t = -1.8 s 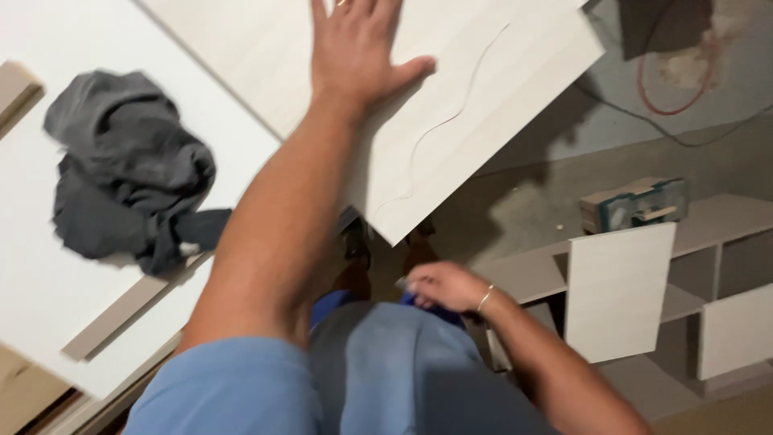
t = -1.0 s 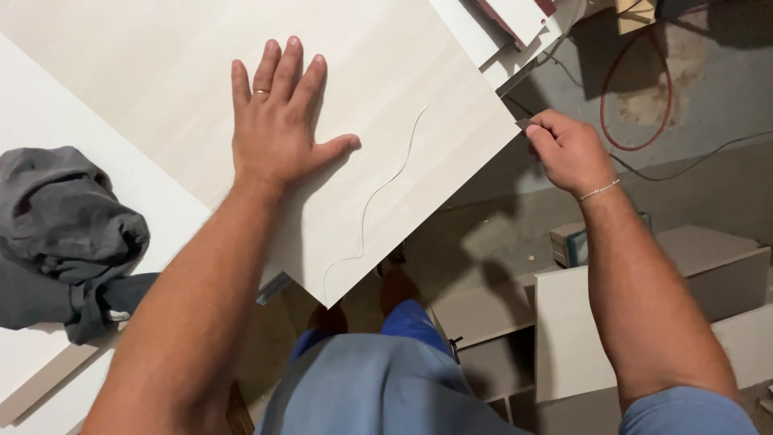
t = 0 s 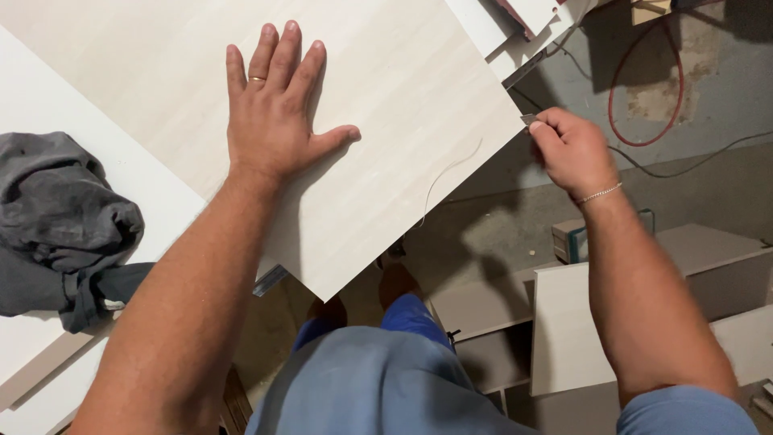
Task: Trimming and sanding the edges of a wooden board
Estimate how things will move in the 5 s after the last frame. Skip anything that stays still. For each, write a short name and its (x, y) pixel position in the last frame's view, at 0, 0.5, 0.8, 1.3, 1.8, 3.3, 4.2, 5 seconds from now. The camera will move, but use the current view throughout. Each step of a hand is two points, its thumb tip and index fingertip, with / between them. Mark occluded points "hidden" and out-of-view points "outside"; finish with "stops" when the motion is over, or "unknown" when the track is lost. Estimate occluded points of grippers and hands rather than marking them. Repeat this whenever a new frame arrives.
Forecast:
red and black utility knife: (543, 138) (539, 180) (535, 182) (502, 217) (527, 190) (463, 241) (389, 306) (339, 341)
thin strip of edge banding: (435, 182) (435, 182) (435, 182) (435, 182) (435, 182) (435, 182) (363, 257) (333, 302)
left hand: (358, 134)/(321, 43) (356, 135)/(320, 42) (358, 134)/(320, 44) (355, 135)/(319, 43) (355, 134)/(318, 42) (355, 133)/(316, 42) (357, 130)/(315, 73) unknown
right hand: (537, 127)/(532, 138) (522, 137)/(513, 148) (523, 137)/(515, 149) (478, 170)/(475, 184) (514, 141)/(507, 151) (445, 203)/(438, 213) (360, 275)/(354, 287) (304, 351)/(311, 365)

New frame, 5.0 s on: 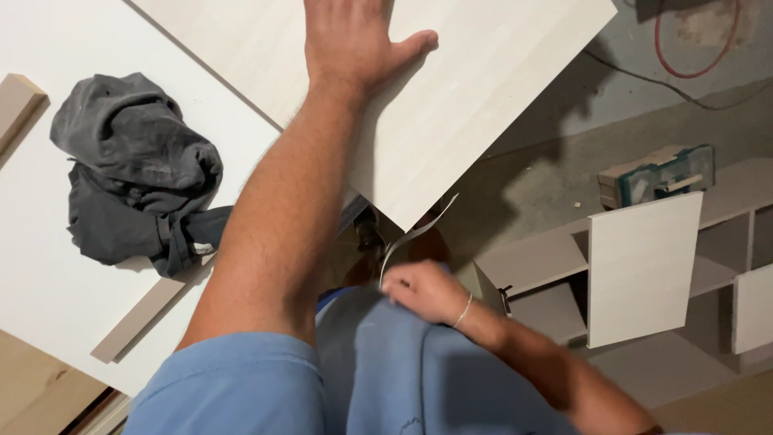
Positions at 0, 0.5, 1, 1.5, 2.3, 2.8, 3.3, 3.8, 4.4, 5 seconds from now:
red and black utility knife: (408, 288) (588, 208) outside outside stops
white sanding block with dark sandpaper: outside outside outside outside (602, 35) (435, 199) (574, 52) (538, 88) (434, 189) (402, 226)
right hand: (386, 288)/(394, 301) (573, 164)/(573, 182) outside outside (594, 18)/(623, 7) (413, 203)/(440, 195) (582, 40)/(613, 24) (547, 64)/(575, 55) (426, 174)/(443, 178) (381, 227)/(407, 217)

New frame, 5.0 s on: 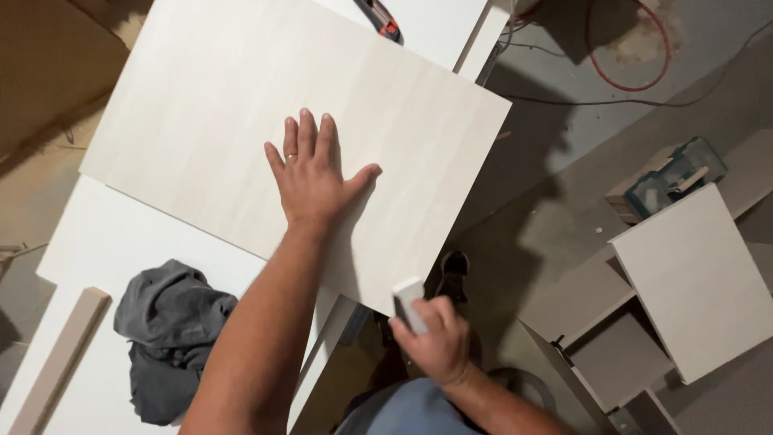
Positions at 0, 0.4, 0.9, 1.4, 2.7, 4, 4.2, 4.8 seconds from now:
white sanding block with dark sandpaper: (412, 314) (500, 138) (490, 151) (416, 312) outside (443, 50) stops
right hand: (393, 321)/(413, 305) (497, 123)/(515, 121) (478, 130)/(503, 128) (397, 310)/(426, 301) (465, 37)/(478, 11) (438, 267)/(452, 280) (415, 310)/(421, 321) (490, 157)/(502, 173)

